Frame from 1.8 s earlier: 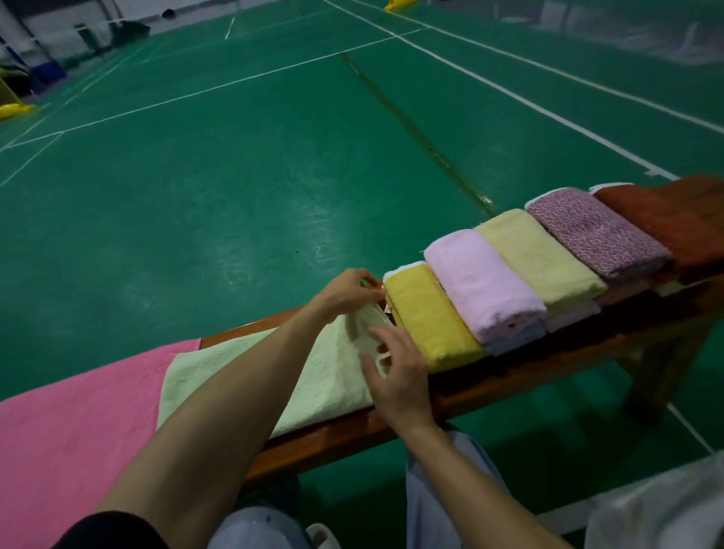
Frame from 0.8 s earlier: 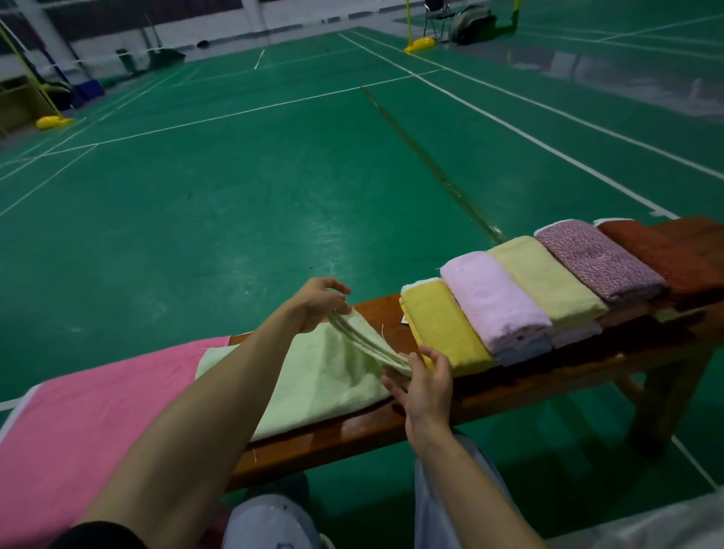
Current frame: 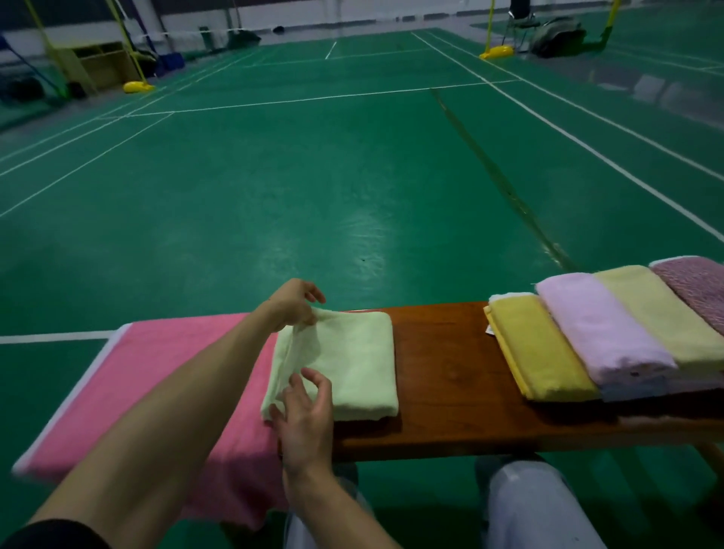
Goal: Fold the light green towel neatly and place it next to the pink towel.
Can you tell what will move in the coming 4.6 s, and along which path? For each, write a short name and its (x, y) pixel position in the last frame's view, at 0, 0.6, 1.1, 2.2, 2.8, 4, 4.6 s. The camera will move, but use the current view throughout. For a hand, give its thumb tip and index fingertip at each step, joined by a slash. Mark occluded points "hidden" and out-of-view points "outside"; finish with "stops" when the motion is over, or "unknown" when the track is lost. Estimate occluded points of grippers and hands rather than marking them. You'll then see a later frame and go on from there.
light green towel: (339, 362) (324, 362) (353, 375) (411, 371) (412, 372) (417, 397) (420, 403)
left hand: (307, 319)/(320, 304) (306, 314)/(321, 303) (343, 359)/(356, 331) (394, 403)/(390, 326) (378, 307)/(371, 321) (376, 394)/(368, 378) (415, 381)/(405, 356)
right hand: (283, 385)/(294, 365) (300, 378)/(301, 361) (345, 392)/(370, 334) (424, 400)/(416, 320) (416, 300)/(429, 304) (450, 383)/(460, 362) (410, 398)/(410, 352)

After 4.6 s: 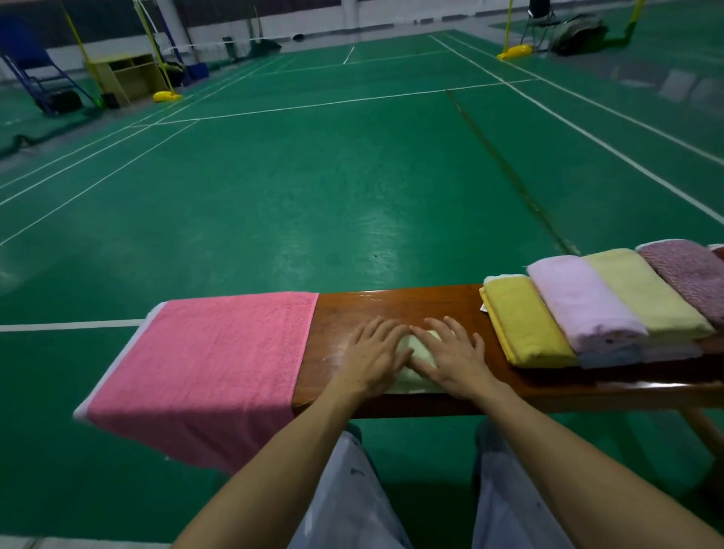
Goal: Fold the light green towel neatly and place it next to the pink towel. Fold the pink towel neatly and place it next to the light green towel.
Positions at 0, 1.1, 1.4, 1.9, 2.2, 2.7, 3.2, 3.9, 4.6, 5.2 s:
light green towel: (414, 362) (459, 311) (533, 287) (530, 300) (526, 311) (526, 315) (521, 314) (524, 300) stops
pink towel: (204, 368) (204, 368) (204, 368) (204, 368) (204, 368) (204, 368) (204, 368) (204, 368) (204, 368) (229, 377)
left hand: (411, 346)/(404, 328) (427, 294)/(428, 260) (515, 262)/(528, 237) (526, 264)/(537, 251) unknown
right hand: (404, 356)/(408, 324) (471, 334)/(485, 293) (529, 309)/(562, 286) (543, 285)/(578, 284) (510, 299)/(547, 280) (518, 308)/(551, 286) (507, 314)/(550, 299) (484, 284)/(519, 260) (289, 358)/(299, 342) (273, 336)/(284, 335)

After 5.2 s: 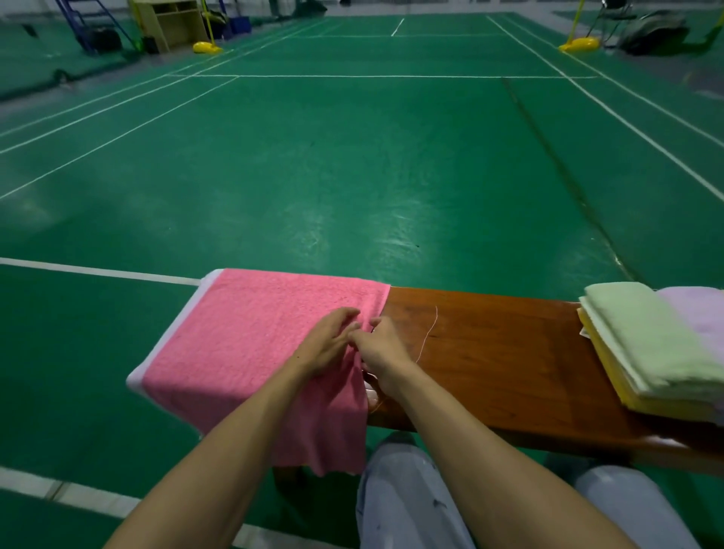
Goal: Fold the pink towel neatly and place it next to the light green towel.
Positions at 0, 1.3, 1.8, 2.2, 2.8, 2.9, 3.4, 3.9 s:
pink towel: (271, 357) (334, 357) (409, 353) (435, 362) (426, 372) (422, 374) (435, 378) (425, 372)
left hand: (358, 323)/(358, 312) (430, 349)/(430, 327) (536, 362)/(530, 332) (556, 355)/(570, 339) (509, 345)/(500, 342) (485, 343)/(477, 340) (359, 332)/(361, 327) (337, 314)/(337, 311)
right hand: (348, 330)/(357, 329) (474, 340)/(488, 331) (571, 347)/(587, 341) (558, 347)/(582, 342) (517, 345)/(541, 342) (513, 343)/(535, 343) (483, 342)/(502, 335) (446, 317)/(452, 301)

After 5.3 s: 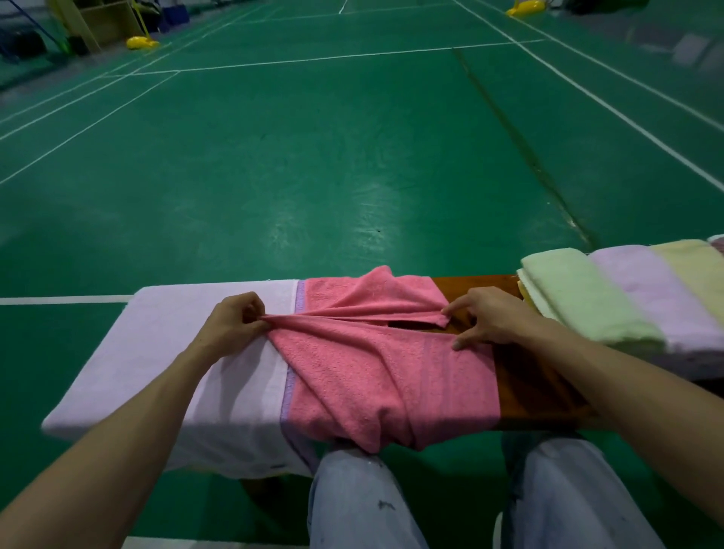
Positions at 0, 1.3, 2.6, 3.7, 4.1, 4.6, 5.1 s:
pink towel: (385, 362) (378, 362) (378, 362) (402, 370) (415, 363) (416, 328) (423, 259)
left hand: (269, 325)/(260, 321) (262, 330)/(260, 320) (246, 332)/(256, 318) (277, 314)/(279, 306) (310, 291)/(304, 283) (324, 243)/(316, 234) (326, 200)/(316, 193)
right hand: (446, 346)/(439, 308) (431, 315)/(443, 311) (447, 321)/(460, 325) (515, 289)/(517, 297) (541, 260)/(540, 275) (481, 214)/(479, 214) (482, 181)/(486, 170)

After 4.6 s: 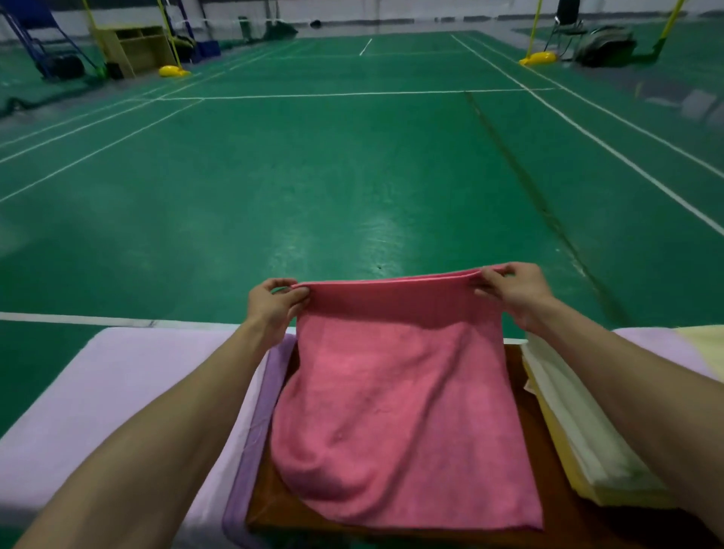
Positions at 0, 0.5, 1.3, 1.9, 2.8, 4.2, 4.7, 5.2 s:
pink towel: (402, 402) (415, 320) (393, 343) (392, 412) (402, 444) (411, 426) stops
left hand: (306, 295)/(297, 285) (313, 248)/(302, 240) (275, 348)/(265, 337) (237, 438)/(226, 426) (260, 365)/(250, 357) (477, 361)/(496, 344) (488, 371)/(508, 355) (462, 363)/(469, 355)
right hand: (481, 275)/(480, 276) (484, 239)/(488, 228) (511, 342)/(515, 335) (543, 422)/(548, 428) (539, 380)/(544, 388) (485, 417)/(507, 376) (484, 415)/(503, 374) (497, 441)/(546, 405)

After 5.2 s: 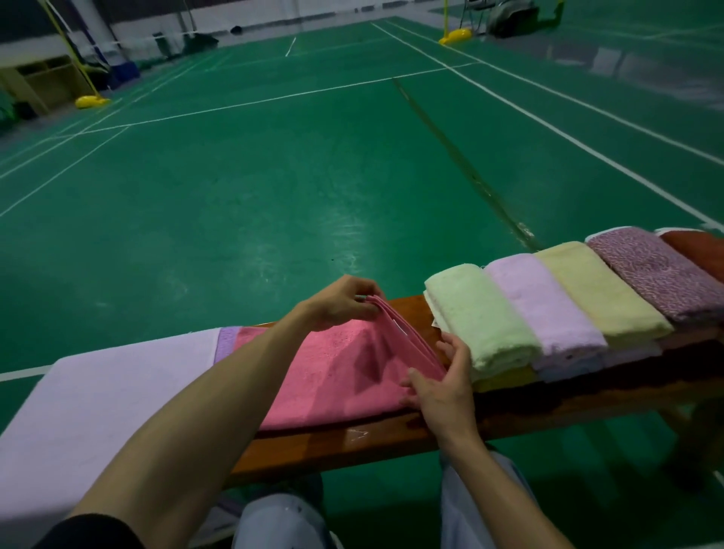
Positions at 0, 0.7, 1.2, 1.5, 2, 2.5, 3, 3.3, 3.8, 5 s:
pink towel: (339, 374) (286, 362) (278, 373) (277, 374) (328, 379) (332, 375) (331, 371) stops
left hand: (378, 315)/(382, 307) (257, 310)/(270, 309) (248, 340)/(248, 334) (265, 341)/(271, 336) (316, 411)/(308, 366) (321, 399)/(320, 327) (321, 394)/(322, 323) (323, 394)/(323, 323) (306, 339)/(303, 325) (290, 357)/(287, 357)
right hand: (405, 366)/(438, 330) (255, 397)/(268, 363) (209, 433)/(216, 393) (254, 377)/(277, 351) (351, 401)/(334, 330) (330, 411)/(343, 321) (331, 405)/(345, 320) (330, 407)/(342, 322) (356, 328)/(373, 300) (368, 349)/(377, 324)

